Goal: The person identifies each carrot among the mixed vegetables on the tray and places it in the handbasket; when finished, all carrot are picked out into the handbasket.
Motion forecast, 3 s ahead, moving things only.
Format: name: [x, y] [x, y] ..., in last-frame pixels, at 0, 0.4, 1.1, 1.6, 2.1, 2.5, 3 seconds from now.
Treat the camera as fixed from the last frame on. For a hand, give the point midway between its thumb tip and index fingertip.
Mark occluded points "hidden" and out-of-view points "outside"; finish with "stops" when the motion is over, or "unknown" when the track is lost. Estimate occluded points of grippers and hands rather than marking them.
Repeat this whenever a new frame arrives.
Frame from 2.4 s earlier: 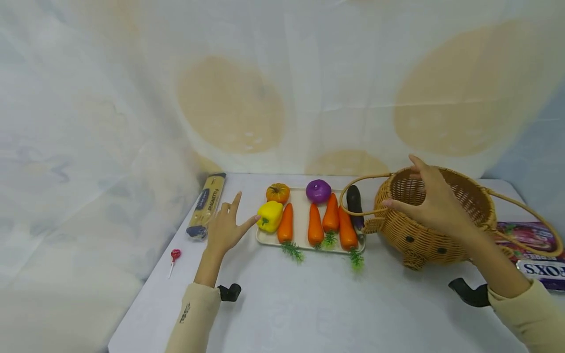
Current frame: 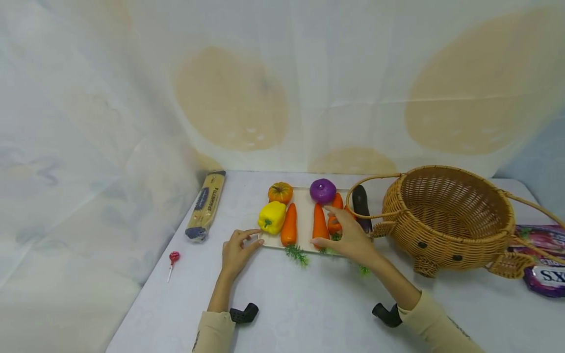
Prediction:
orange carrot with green leaves: [320, 226] [319, 227] [314, 221] [311, 221] [324, 212] [357, 197] [391, 182]
right hand: [319, 224] [316, 221] [312, 233] [314, 227] [331, 215] [364, 202] [400, 187]

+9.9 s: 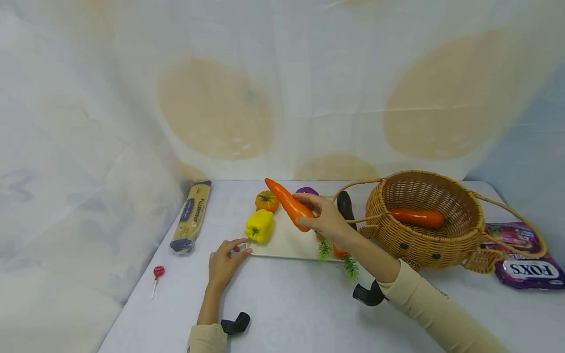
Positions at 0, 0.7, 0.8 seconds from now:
orange carrot with green leaves: [292, 207] [317, 206] [323, 203]
right hand: [296, 208] [323, 211] [330, 207]

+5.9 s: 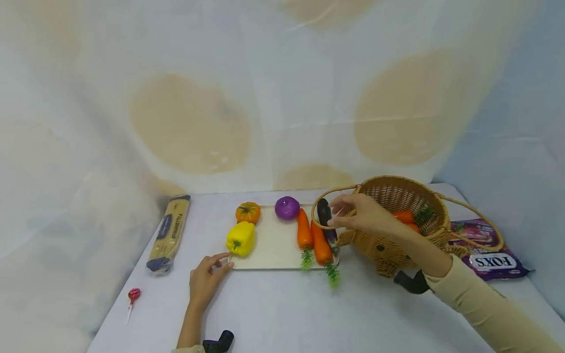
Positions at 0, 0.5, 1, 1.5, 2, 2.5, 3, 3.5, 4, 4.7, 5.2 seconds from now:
orange carrot with green leaves: [304, 230] [304, 230] [302, 224] [299, 226] [297, 226] [294, 231] [296, 239] [302, 247] [312, 253] [321, 247] [345, 232]
purple onion: [287, 208] [287, 208] [287, 208] [287, 208] [287, 208] [279, 210] [273, 215] stops
right hand: [330, 216] [287, 248] [292, 232] [295, 231] [293, 231] [297, 233] [300, 243] [309, 250] [320, 256] [332, 249] [356, 233]

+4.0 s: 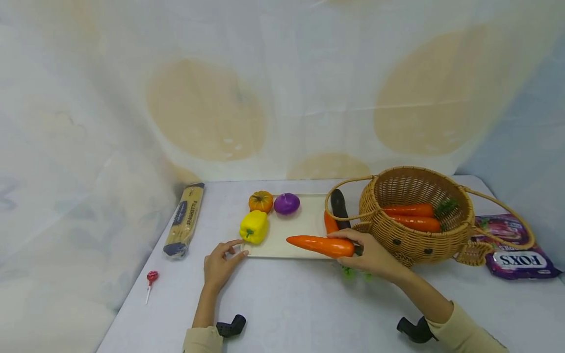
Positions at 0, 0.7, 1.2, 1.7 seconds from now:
orange carrot with green leaves: [324, 246] [334, 240] [360, 226] [390, 205]
right hand: [333, 248] [345, 242] [371, 227] [403, 203]

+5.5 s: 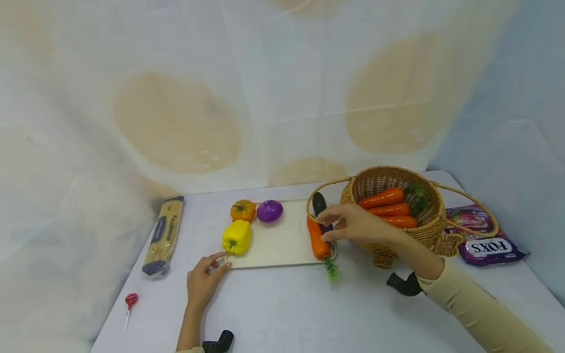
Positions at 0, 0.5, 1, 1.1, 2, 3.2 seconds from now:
orange carrot with green leaves: [318, 240] [314, 228] [311, 227] [307, 230] [293, 242] [351, 196]
right hand: [321, 230] [307, 245] [307, 241] [307, 240] [299, 246] [358, 198]

